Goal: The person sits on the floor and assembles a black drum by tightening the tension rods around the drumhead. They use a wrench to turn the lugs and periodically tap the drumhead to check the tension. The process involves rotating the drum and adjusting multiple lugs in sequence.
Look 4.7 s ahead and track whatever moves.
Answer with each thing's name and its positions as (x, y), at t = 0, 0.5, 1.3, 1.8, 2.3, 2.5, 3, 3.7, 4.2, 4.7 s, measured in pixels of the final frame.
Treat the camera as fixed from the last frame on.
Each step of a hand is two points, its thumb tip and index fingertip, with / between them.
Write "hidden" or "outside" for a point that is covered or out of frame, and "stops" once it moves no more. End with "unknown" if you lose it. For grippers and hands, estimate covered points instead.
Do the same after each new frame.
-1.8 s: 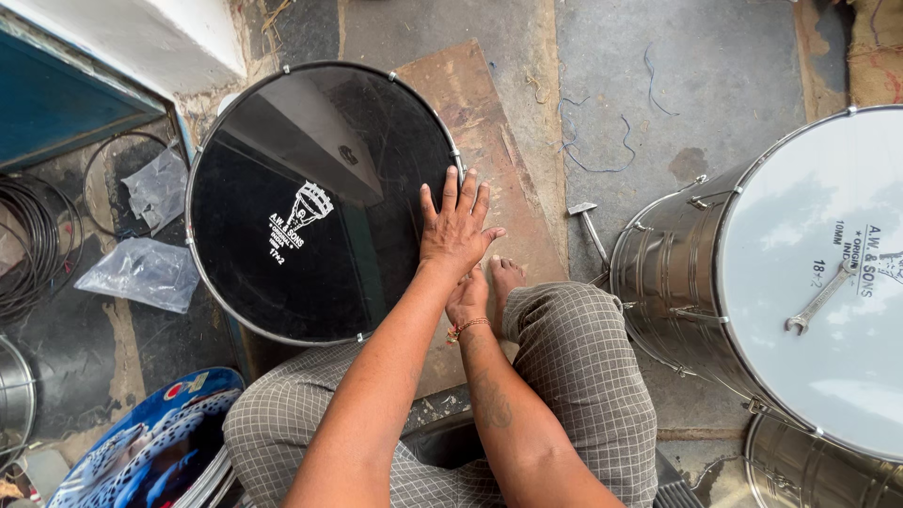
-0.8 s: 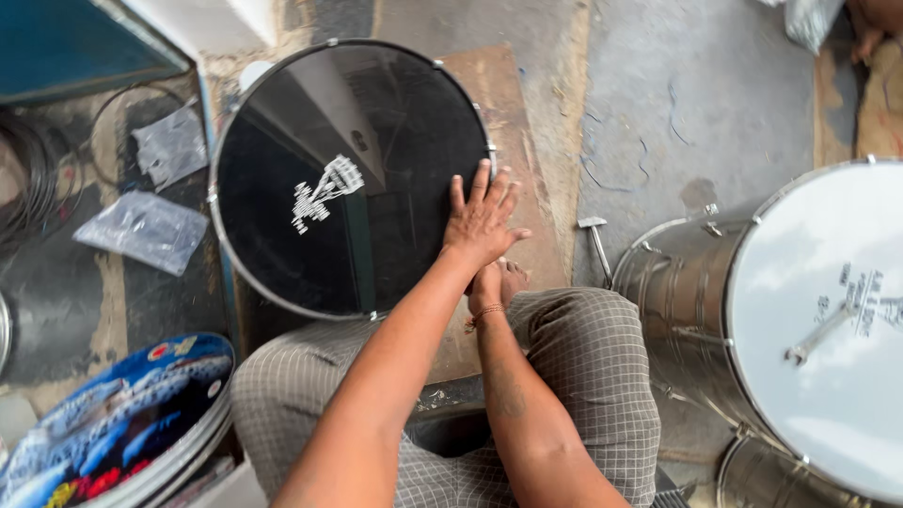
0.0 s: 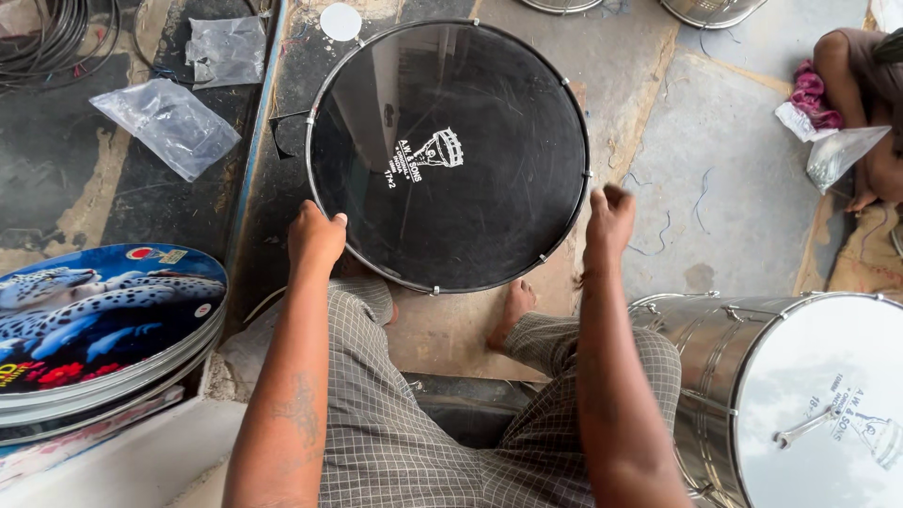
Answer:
steel drum with black drumhead: (447, 157) (442, 153) (464, 147) (470, 156) (469, 150) (463, 146) (464, 144) (460, 145) (464, 151) (467, 154)
left hand: (343, 213)/(319, 213) (331, 204)/(311, 195) (551, 266)/(554, 250) (560, 263)/(557, 255) (566, 258)/(560, 248) (563, 254)/(551, 244) (557, 254)/(550, 245) (560, 246)/(543, 234) (560, 249)/(543, 237) (565, 252)/(547, 239)
right hand: (597, 190)/(607, 188) (577, 185)/(579, 195) (550, 265)/(555, 261) (555, 261)/(568, 247) (538, 259)/(543, 254) (543, 257)/(547, 253) (540, 253)/(534, 247) (536, 249)/(524, 261) (546, 250)/(533, 259) (538, 253)/(531, 256)

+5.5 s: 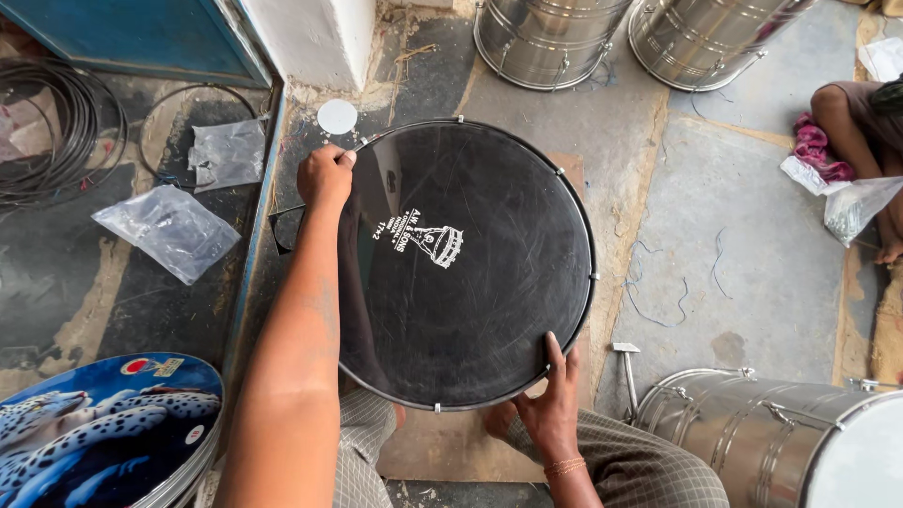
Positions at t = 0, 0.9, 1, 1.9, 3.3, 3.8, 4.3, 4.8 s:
steel drum with black drumhead: (451, 264) (433, 253) (435, 251) (443, 252) (445, 258) (439, 263) (444, 251) (437, 254)
left hand: (352, 154)/(344, 160) (325, 175)/(315, 179) (320, 184)/(314, 190) (324, 184)/(316, 187) (349, 350)/(352, 361) (345, 355)/(346, 363) (325, 298)/(314, 306) (577, 349)/(574, 313)
right hand: (505, 389)/(553, 331) (569, 358)/(573, 337) (570, 344)/(565, 332) (561, 342)/(560, 340) (539, 173)/(544, 152) (551, 208)/(564, 182) (542, 355)/(553, 341) (523, 349)/(523, 337)

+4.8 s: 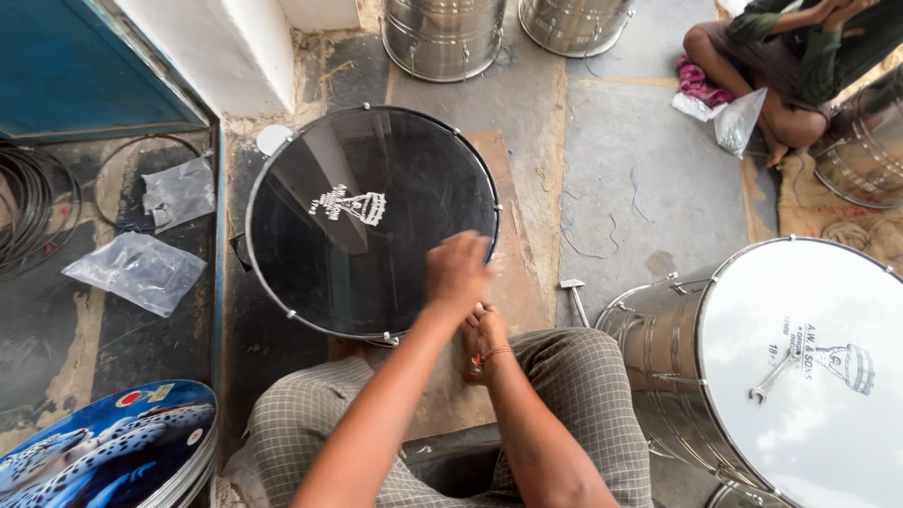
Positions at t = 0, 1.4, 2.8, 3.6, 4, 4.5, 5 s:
left hand: (495, 268)/(486, 238) (520, 280)/(514, 238) (522, 286)/(521, 239) (246, 250)/(242, 261) (298, 314)/(303, 336) (400, 322)/(383, 327) (420, 337)/(411, 329)
right hand: (473, 297)/(472, 288) (466, 298)/(460, 297) (481, 283)/(467, 291) (471, 280)/(476, 281) (499, 222)/(503, 221) (494, 295)/(496, 297) (421, 342)/(411, 338)

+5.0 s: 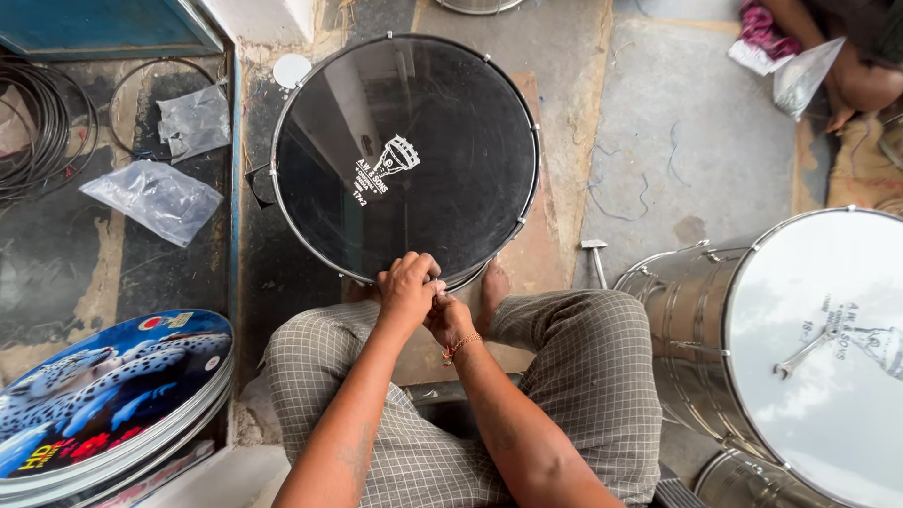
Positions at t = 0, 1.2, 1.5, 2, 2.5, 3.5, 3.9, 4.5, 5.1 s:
left hand: (443, 284)/(434, 275) (442, 286)/(429, 274) (442, 287)/(430, 275) (441, 283)/(429, 272) (439, 278)/(426, 266) (441, 282)/(428, 270) (440, 283)/(426, 271) (356, 228)/(340, 226) (340, 250)/(333, 259)
right hand: (442, 293)/(431, 288) (442, 293)/(435, 299) (442, 293)/(434, 297) (440, 297)/(432, 297) (445, 301)/(431, 296) (437, 291)/(428, 289) (437, 296)/(432, 296) (503, 261)/(492, 270) (518, 171)/(528, 156)

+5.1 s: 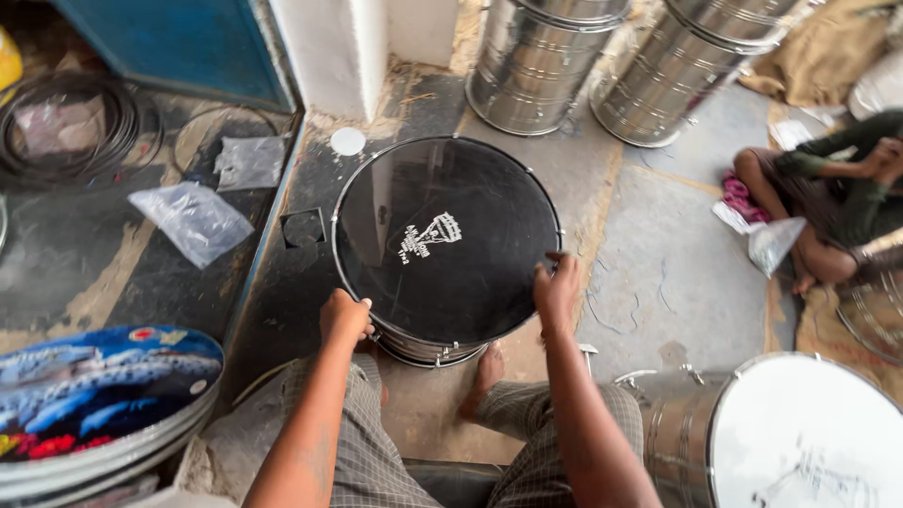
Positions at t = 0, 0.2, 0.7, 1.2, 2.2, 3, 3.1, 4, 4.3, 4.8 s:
steel drum with black drumhead: (447, 243) (442, 242) (446, 250) (445, 247) (441, 244) (439, 240) (437, 242) (424, 242) stops
left hand: (370, 300)/(359, 308) (374, 307)/(361, 313) (374, 321)/(365, 334) (374, 314)/(361, 327) (388, 328)/(381, 338) (342, 221)/(325, 220) (334, 222)/(324, 221) (311, 257)/(298, 258) (501, 251)/(501, 242) (544, 271)/(538, 256)
right hand: (541, 265)/(552, 255) (524, 225)/(535, 208) (488, 178)/(505, 159) (488, 176)/(510, 166) (489, 177)/(504, 157) (549, 304)/(562, 298) (520, 319)/(538, 311) (536, 287)/(533, 273) (539, 284)/(532, 279) (524, 298)/(519, 294)

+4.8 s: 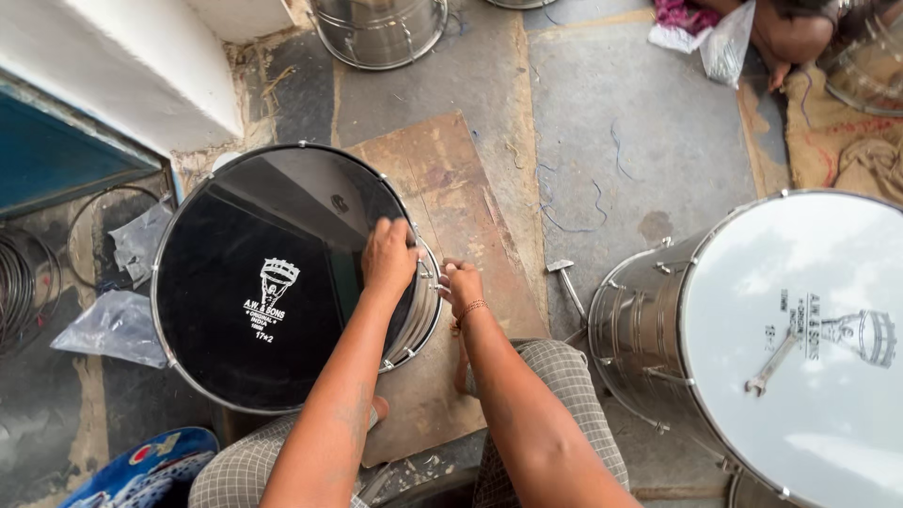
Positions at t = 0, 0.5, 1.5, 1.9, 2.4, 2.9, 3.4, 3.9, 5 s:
steel drum with black drumhead: (286, 278) (291, 271) (288, 270) (287, 270) (285, 270) (286, 269) (285, 271) (288, 274) (306, 291)
left hand: (422, 252)/(407, 240) (478, 244)/(459, 211) (477, 251)/(455, 220) (477, 252)/(455, 221) (476, 252)/(454, 220) (474, 254)/(454, 221) (475, 255)/(454, 219) (171, 294)/(128, 296) (255, 393)/(247, 403)
right hand: (448, 266)/(443, 262) (436, 275)/(436, 264) (432, 275)/(431, 269) (432, 272)/(430, 270) (430, 277)/(429, 270) (429, 273)/(433, 273) (429, 265)/(429, 271) (442, 244)/(447, 249) (460, 239)/(468, 217)

